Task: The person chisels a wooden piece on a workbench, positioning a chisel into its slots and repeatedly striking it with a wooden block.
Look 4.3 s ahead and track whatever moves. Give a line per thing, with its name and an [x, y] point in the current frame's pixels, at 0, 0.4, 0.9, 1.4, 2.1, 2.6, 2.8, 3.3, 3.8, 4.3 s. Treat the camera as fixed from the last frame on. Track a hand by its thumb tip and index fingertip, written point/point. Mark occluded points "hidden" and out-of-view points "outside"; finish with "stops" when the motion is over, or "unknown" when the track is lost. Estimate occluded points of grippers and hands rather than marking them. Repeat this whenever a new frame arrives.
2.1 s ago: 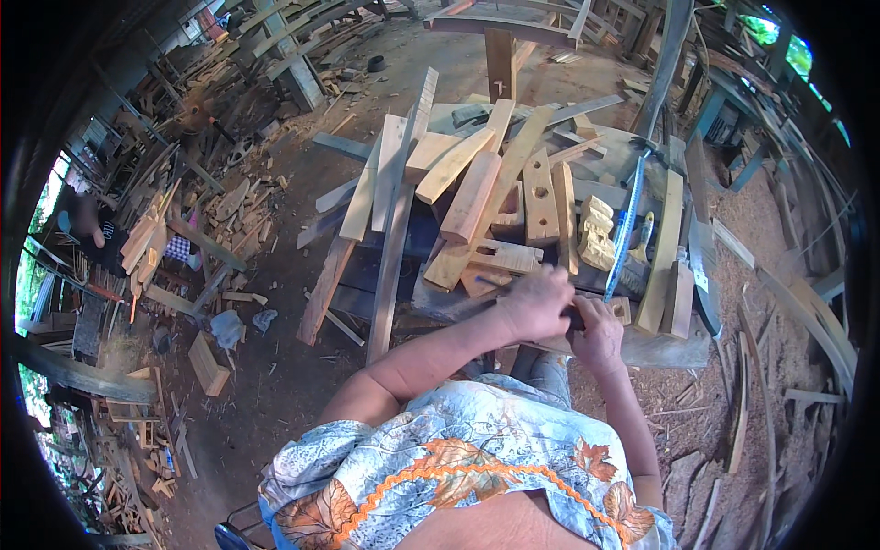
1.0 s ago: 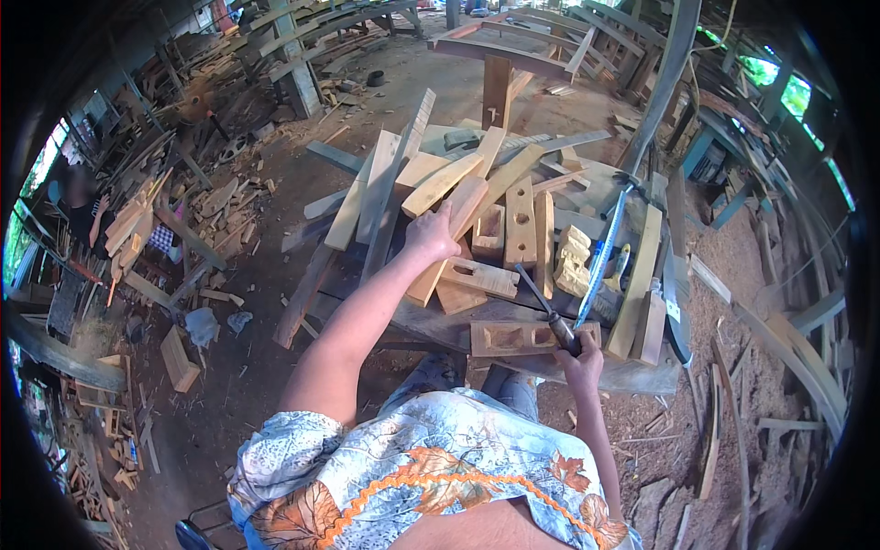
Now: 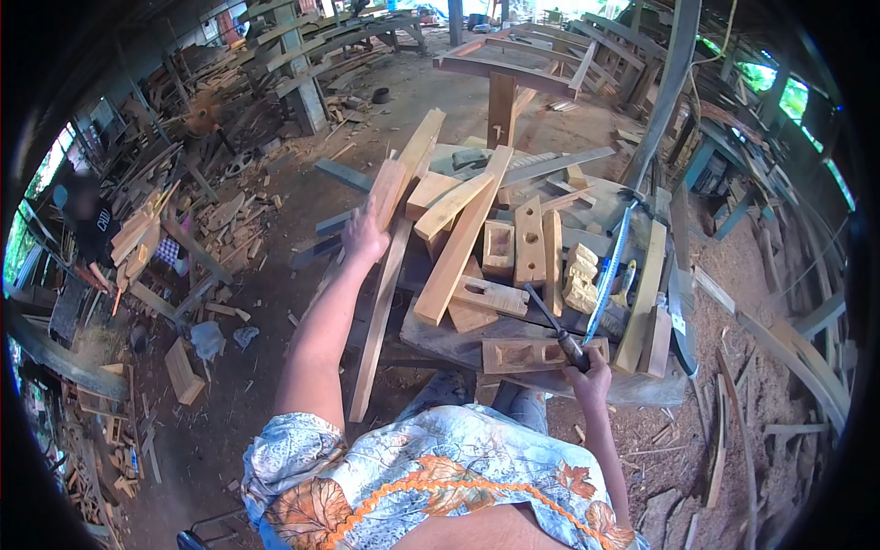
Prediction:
chisel with wooden handle: [564, 335] [561, 335] [597, 341] [600, 340] [608, 338] [609, 345] [609, 342] [605, 343] [608, 347] [614, 342]
short reddish wooden board: [384, 197] [392, 214] stops
rough yellow carved block: [582, 279] [582, 279] [582, 279] [582, 279] [580, 275] [582, 273] [580, 260] [583, 197] [594, 214] [594, 214]
left hand: [382, 235]/[370, 194] [396, 251]/[391, 207] [393, 502]/[472, 391] outside [579, 311]/[572, 260] [590, 312]/[577, 264] [589, 271]/[568, 254] [590, 210]/[577, 195] [558, 225]/[548, 197] [546, 267]/[521, 227]
right hand: [565, 368]/[579, 355] [563, 368]/[577, 356] [586, 369]/[592, 374] [589, 367]/[593, 371] [596, 364]/[594, 362] [594, 368]/[594, 363] [595, 369]/[594, 365] [593, 369]/[592, 369] [594, 372]/[596, 372] [600, 365]/[600, 369]

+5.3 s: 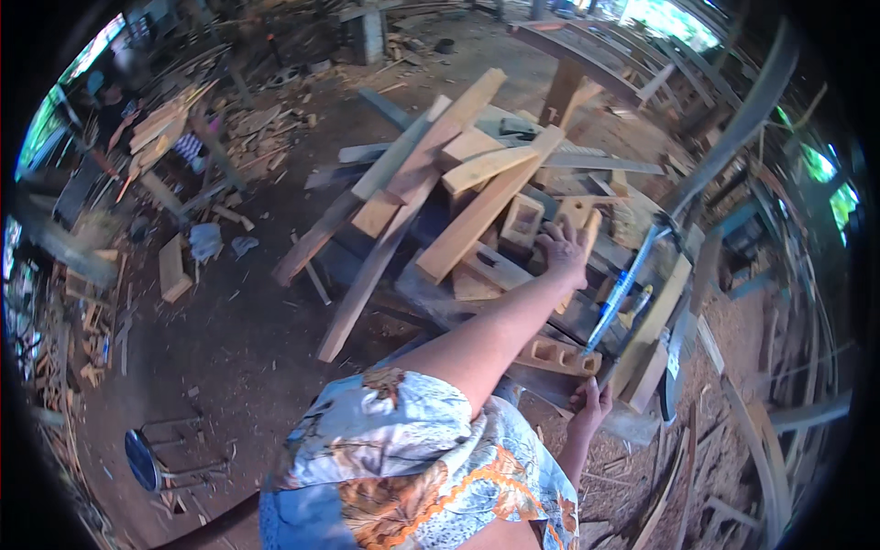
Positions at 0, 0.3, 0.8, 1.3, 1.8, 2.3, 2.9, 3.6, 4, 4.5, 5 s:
chisel with wooden handle: hidden hidden hidden [610, 359] [607, 366] [606, 370] [611, 360] [613, 359] [610, 361] [624, 353] [614, 295]
wooden block with round holes: [572, 224] [572, 224] [574, 224] [579, 234] [592, 181] [593, 188] [580, 186] stops
narrow wooden block: [587, 245] [585, 239] [586, 240] [587, 244] [592, 196] [587, 206] [566, 202] stops
flat notched wooden piece: [498, 268] [498, 268] [498, 268] [498, 268] [498, 268] [498, 268] [510, 275] [488, 285] [488, 290] stops
left hand: [577, 284]/[581, 229] [577, 273]/[581, 223] [578, 276]/[579, 220] [592, 250]/[577, 205] [566, 214]/[596, 179] [562, 221]/[584, 197] [504, 304]/[527, 273] [473, 304]/[499, 287] [443, 311]/[475, 300] [493, 365]/[523, 325] [501, 367]/[523, 332]
right hand: [594, 379]/[591, 382] [595, 379]/[593, 379] [595, 380]/[593, 380] [588, 380]/[586, 383] [583, 386]/[584, 387] [584, 387]/[585, 386] [590, 379]/[589, 381] [592, 378]/[590, 381] [590, 378]/[588, 380] [600, 363]/[595, 363] [600, 296]/[595, 302]

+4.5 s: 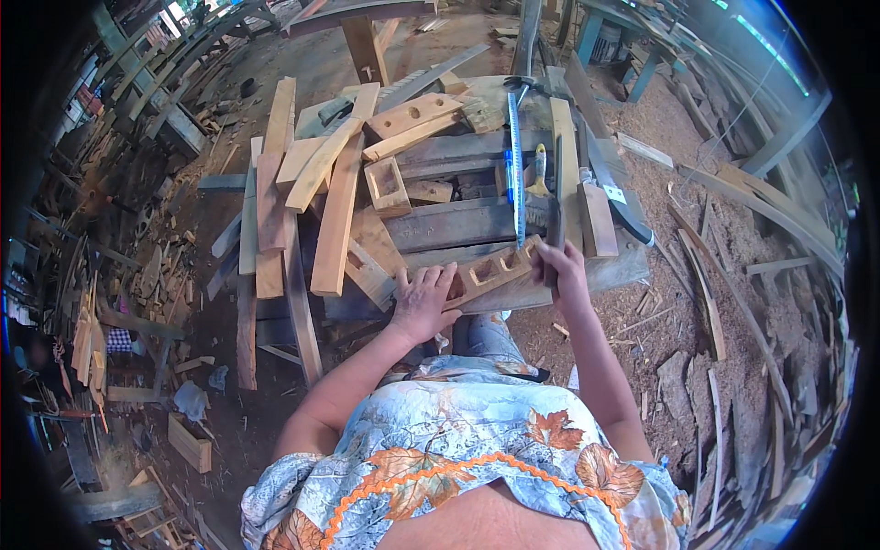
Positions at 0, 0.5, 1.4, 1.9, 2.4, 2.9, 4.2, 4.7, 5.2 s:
chisel with wooden handle: [555, 220] [511, 179] [532, 178] [510, 179] [488, 208] [507, 202] [464, 187] [427, 171] [437, 170]
wooden piece with square slots: [485, 275] [492, 278] [464, 216] [451, 220] [435, 225] [460, 226] stops
left hand: [457, 315]/[452, 264] [463, 312]/[457, 269] [436, 241]/[434, 205] [428, 256]/[412, 210] [396, 263]/[388, 222] [414, 263]/[392, 217] [462, 214]/[442, 171] [460, 175]/[449, 162] [468, 176]/[458, 167]
right hand: [540, 244]/[538, 247] [498, 188]/[500, 196] [530, 197]/[526, 199] [520, 214]/[516, 200] [509, 239]/[514, 226] [524, 235]/[530, 217] [461, 184]/[466, 166] [588, 185]/[597, 158] [600, 240]/[619, 235]

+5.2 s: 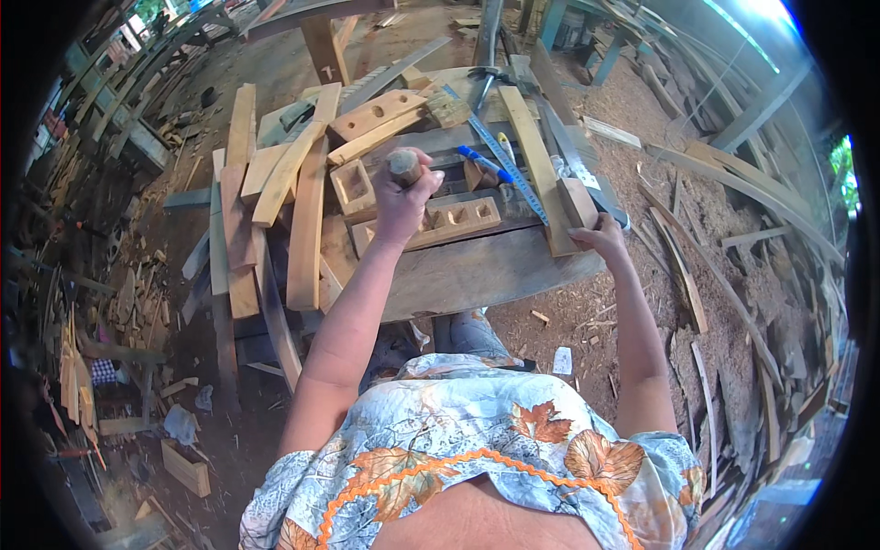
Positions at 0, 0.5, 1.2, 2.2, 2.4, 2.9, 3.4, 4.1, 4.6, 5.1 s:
chisel with wooden handle: [406, 170] [427, 173] [428, 174] [399, 181] [391, 175] [393, 178] [395, 181] [385, 176] [399, 173] [429, 169]
thick brown wooden block: [579, 205] [514, 93] [484, 89] [498, 152] [498, 61] [441, 151] [452, 91] [473, 203] [477, 200] [451, 104]
left hand: [439, 175]/[427, 166] [455, 180]/[443, 173] [455, 183]/[448, 179] [422, 177]/[410, 165] [425, 176]/[416, 155] [417, 157]/[411, 129] [428, 180]/[418, 155] [418, 169]/[407, 168] [428, 164]/[417, 157] [455, 172]/[442, 170]
right hand: [575, 228]/[594, 220] [520, 173]/[522, 111] [484, 179]/[499, 102] [503, 201]/[511, 170] [481, 175]/[504, 86] [439, 200]/[464, 127] [464, 183]/[483, 110] [473, 229]/[484, 222] [481, 226]/[487, 229] [476, 182]/[492, 96]

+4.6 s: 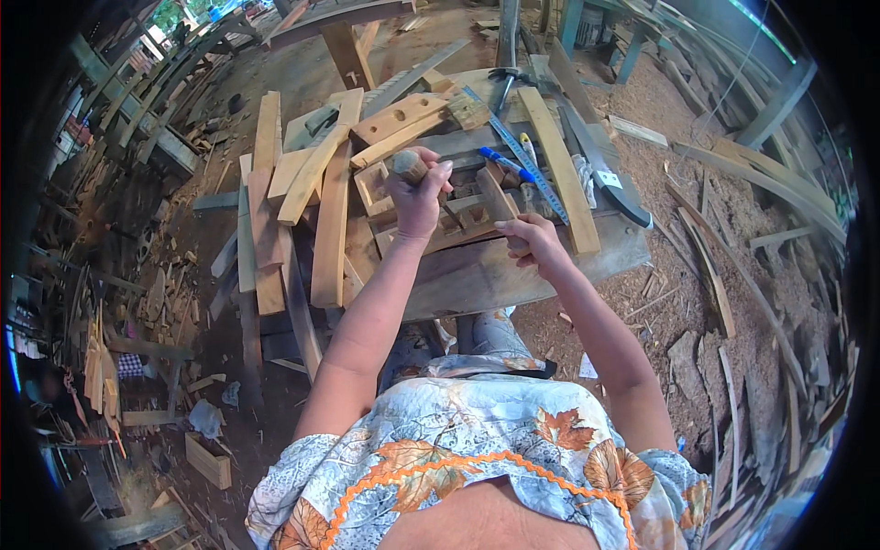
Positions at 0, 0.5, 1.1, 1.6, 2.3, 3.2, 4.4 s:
chisel with wooden handle: [418, 175] [447, 170] [462, 170] [448, 169] [427, 167] hidden [452, 167]
thick brown wooden block: [498, 201] [462, 106] [472, 81] [477, 154] [533, 140] [461, 147] [515, 77]
left hand: [446, 165]/[435, 158] [473, 173]/[460, 170] [482, 175]/[473, 166] [493, 182]/[485, 170] [457, 161]/[448, 167] [488, 180]/[480, 173] [472, 173]/[463, 171]
right hand: [501, 226]/[510, 229] [485, 180]/[500, 96] [490, 170]/[508, 78] [504, 204]/[512, 126] [553, 195]/[553, 141] [491, 199]/[494, 109] [529, 153]/[535, 79]

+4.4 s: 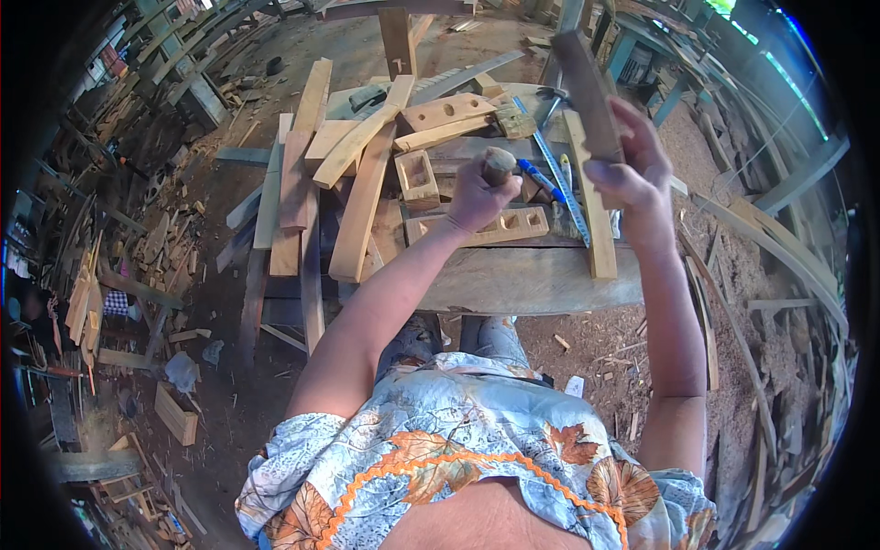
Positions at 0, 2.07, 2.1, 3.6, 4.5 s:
chisel with wooden handle: [498, 169] hidden hidden [507, 177] [455, 156]
thick brown wooden block: [588, 100] [530, 156] [530, 165] [528, 139] [568, 173]
left hand: [515, 179]/[507, 176] [531, 189]/[524, 179] [532, 192]/[525, 182] [531, 184]/[526, 172] [488, 155]/[478, 163]
right hand: [590, 171]/[601, 107] [545, 222]/[566, 143] [547, 223]/[567, 144] [549, 200]/[567, 118] [582, 228]/[595, 169]

